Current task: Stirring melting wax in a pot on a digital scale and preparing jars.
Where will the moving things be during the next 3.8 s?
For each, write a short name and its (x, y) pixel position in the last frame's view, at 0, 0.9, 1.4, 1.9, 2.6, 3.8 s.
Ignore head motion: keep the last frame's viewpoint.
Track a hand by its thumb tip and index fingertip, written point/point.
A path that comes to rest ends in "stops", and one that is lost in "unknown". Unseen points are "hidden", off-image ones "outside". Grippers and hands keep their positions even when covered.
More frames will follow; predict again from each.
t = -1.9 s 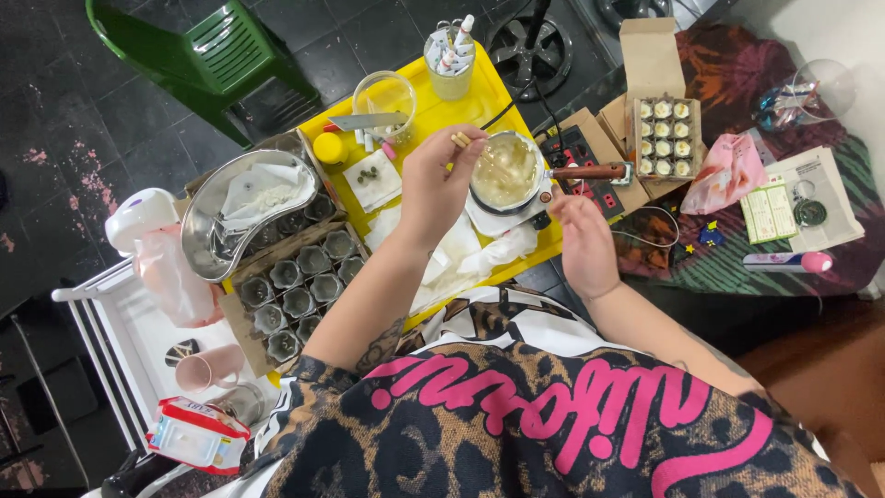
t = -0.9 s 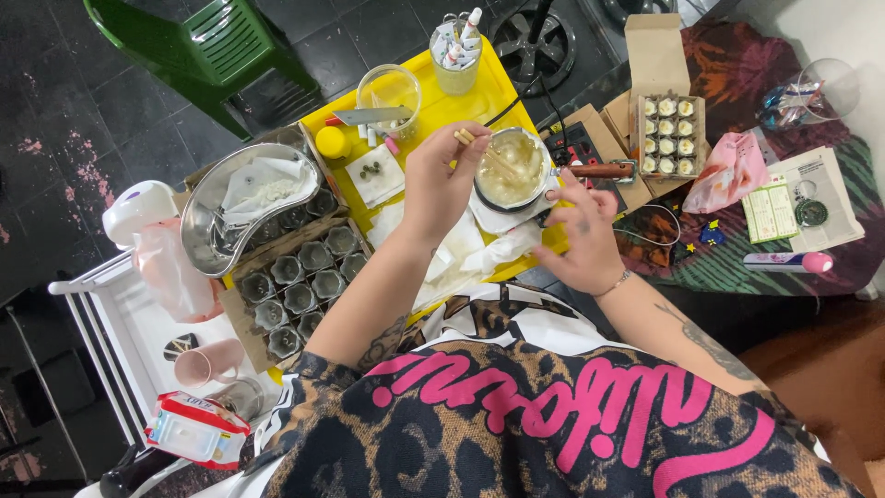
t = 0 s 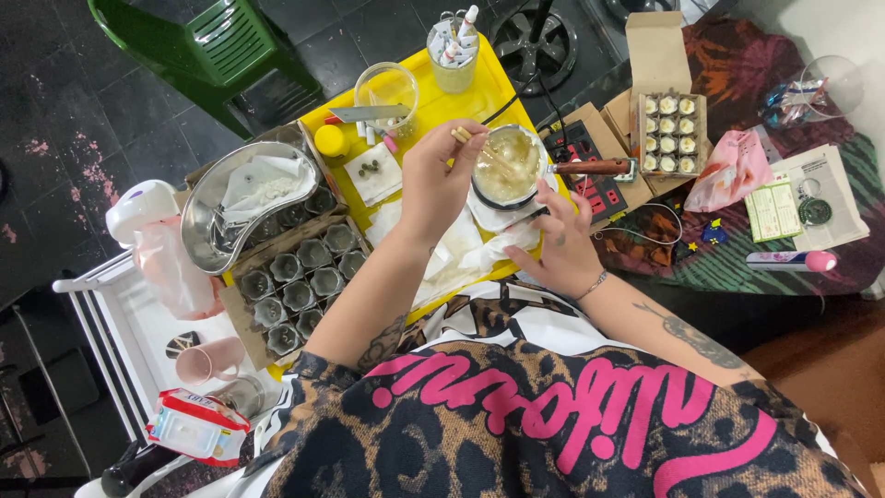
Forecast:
right hand: (508, 246)/(535, 220) (502, 253)/(507, 239) (498, 250)/(491, 239) (498, 250)/(499, 233) (523, 246)/(542, 224) (607, 199)/(589, 177)

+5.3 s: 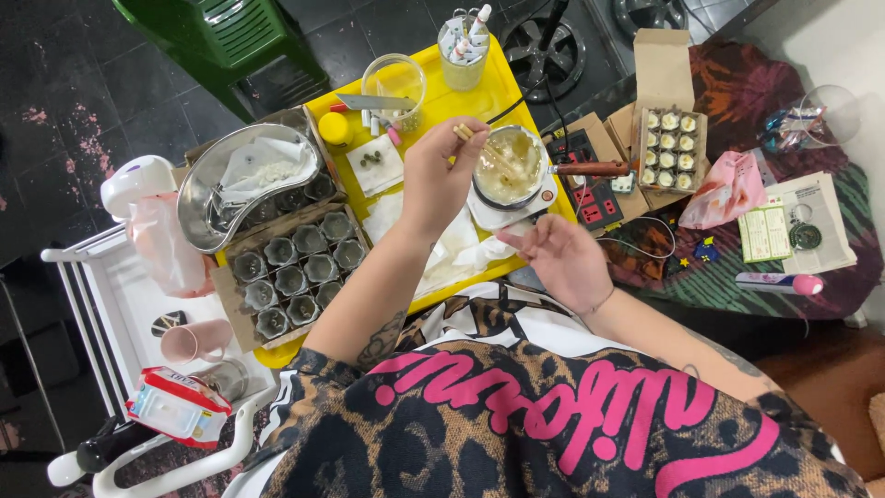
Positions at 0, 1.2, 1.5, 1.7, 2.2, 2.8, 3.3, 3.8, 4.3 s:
right hand: (555, 221)/(544, 238) (594, 197)/(567, 218) (534, 243)/(547, 238) (512, 245)/(532, 233) (518, 240)/(540, 230) (522, 264)/(531, 250) (484, 274)/(478, 268) (490, 270)/(486, 257) (494, 261)/(483, 253)

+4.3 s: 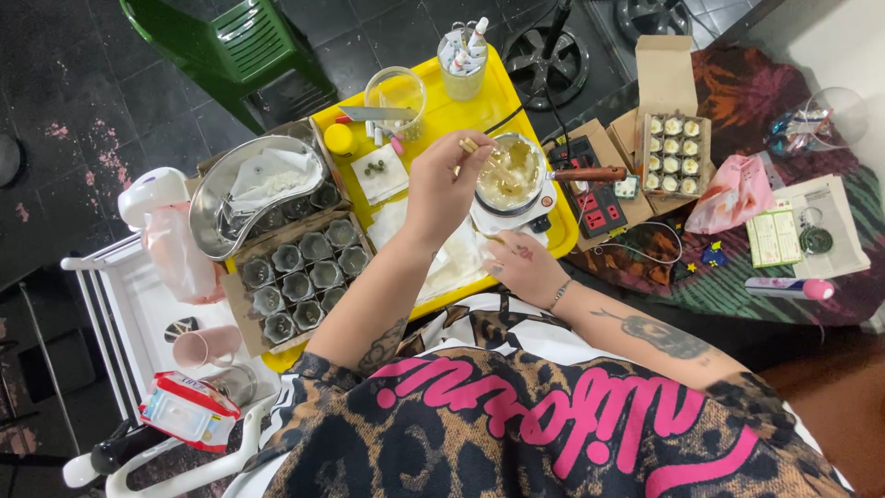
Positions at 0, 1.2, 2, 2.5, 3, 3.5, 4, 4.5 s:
small metal pot with wooden handle: (510, 174) (510, 174) (507, 172) (500, 171) (491, 173) (488, 175) (485, 175) (491, 167)
wooden chopstick: (489, 160) (523, 134) (530, 123) (526, 131) (511, 169) (521, 133) (482, 160) (507, 188)
wooden chopstick: (487, 163) (527, 134) (532, 125) (529, 132) (512, 172) (523, 137) (486, 160) (507, 191)
left hand: (488, 150)/(488, 145) (600, 229)/(603, 231) (603, 171)/(608, 183) (570, 221)/(577, 218) (529, 245)/(540, 239) (505, 247)/(521, 244) (499, 254)/(514, 249) (494, 250)/(512, 247)
right hand: (499, 271)/(488, 263) (516, 134)/(505, 126) (523, 126)/(534, 115) (518, 134)/(518, 131) (505, 178)/(492, 173) (516, 133)/(512, 125) (472, 162)/(461, 158) (529, 192)/(503, 203)

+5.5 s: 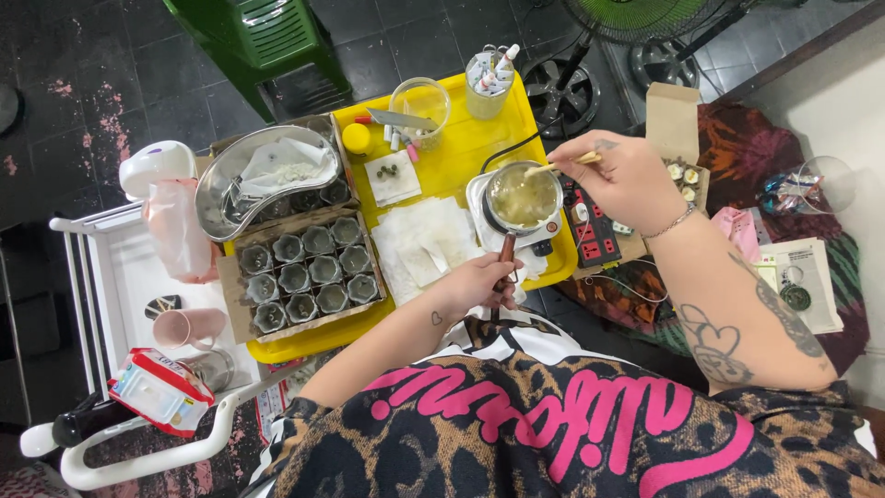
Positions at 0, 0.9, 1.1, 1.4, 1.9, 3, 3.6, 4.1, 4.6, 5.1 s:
wooden chopstick: (563, 163) (554, 160) (562, 166) (569, 182) (549, 200) (566, 192) (540, 196) (515, 197) (548, 210) (544, 174)
wooden chopstick: (564, 166) (556, 163) (563, 169) (571, 186) (550, 202) (567, 196) (541, 200) (515, 200) (548, 213) (544, 177)
right hand: (564, 165)/(558, 158) (555, 161)/(548, 156) (560, 164)/(556, 158) (566, 177)/(559, 175) (543, 187)/(542, 178) (563, 178)/(560, 173) (541, 179)/(536, 171) (516, 203)/(502, 193) (557, 222)/(535, 214) (545, 178)/(542, 170)

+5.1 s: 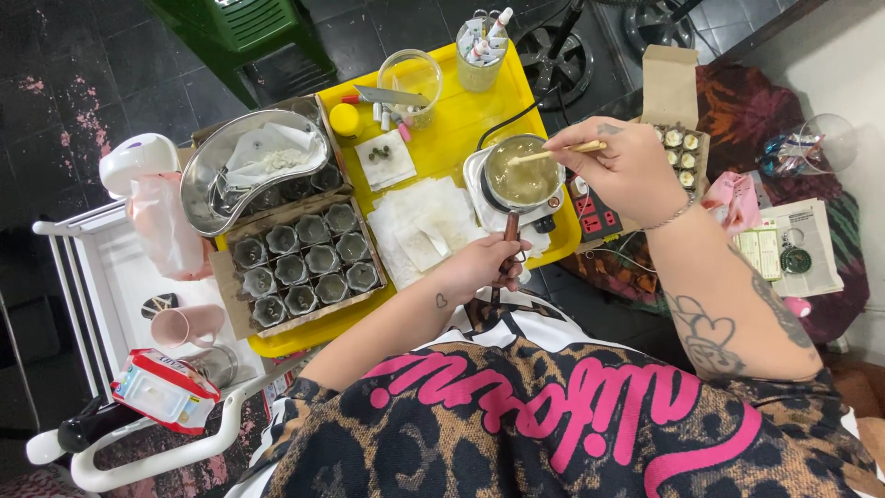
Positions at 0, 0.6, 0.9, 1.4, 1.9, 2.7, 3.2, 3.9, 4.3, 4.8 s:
wooden chopstick: (557, 152) (591, 176) (572, 171) (614, 163) (600, 207) (562, 171) (592, 189) (601, 179) stops
wooden chopstick: (557, 155) (592, 180) (573, 176) (614, 167) (600, 211) (562, 176) (592, 193) (601, 183) stops
right hand: (559, 157)/(554, 147) (594, 163)/(589, 152) (572, 166)/(571, 155) (620, 153)/(617, 144) (613, 202)/(611, 196) (565, 170)/(564, 159) (602, 189)/(597, 182) (619, 174)/(618, 161) stops

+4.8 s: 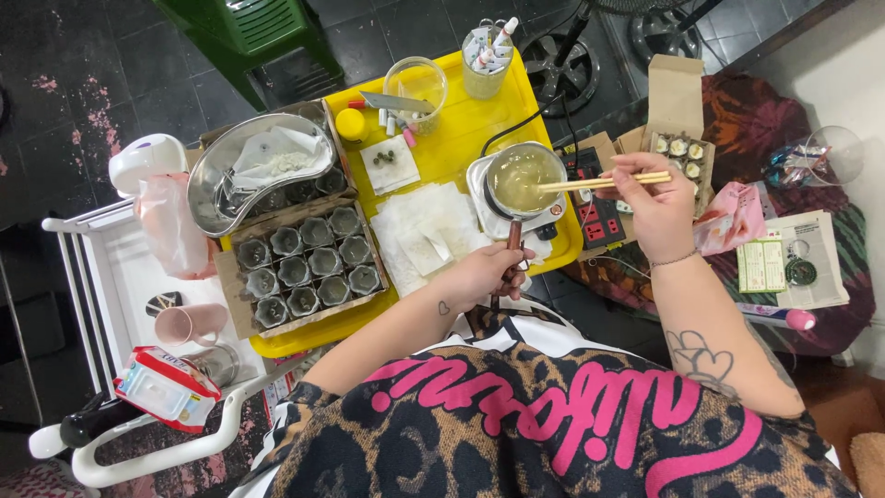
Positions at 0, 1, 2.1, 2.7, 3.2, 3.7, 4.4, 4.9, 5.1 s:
small metal pot with wooden handle: (524, 181) (521, 178) (513, 184) (513, 179) (558, 165) stops
wooden chopstick: (603, 181) (517, 198) (574, 171) (561, 167) (562, 174) (614, 160) (625, 136) (579, 180) (589, 187)
wooden chopstick: (603, 185) (520, 199) (575, 173) (561, 170) (560, 177) (521, 165) (524, 161) (515, 172) (507, 172)
left hand: (520, 251)/(533, 259) (521, 248)/(534, 254) (510, 253)/(525, 257) (510, 244)/(516, 253) (552, 189)/(566, 157) (539, 159)/(548, 142) (507, 164)/(512, 150) (504, 169)/(501, 161) (494, 168)/(492, 161)
right hand: (620, 172)/(617, 162) (516, 232)/(500, 223) (595, 163)/(592, 146) (561, 170)/(557, 159) (548, 180)/(543, 163) (628, 155)/(629, 147) (636, 124)/(641, 117) (599, 195)/(593, 189) (599, 202)/(594, 197)

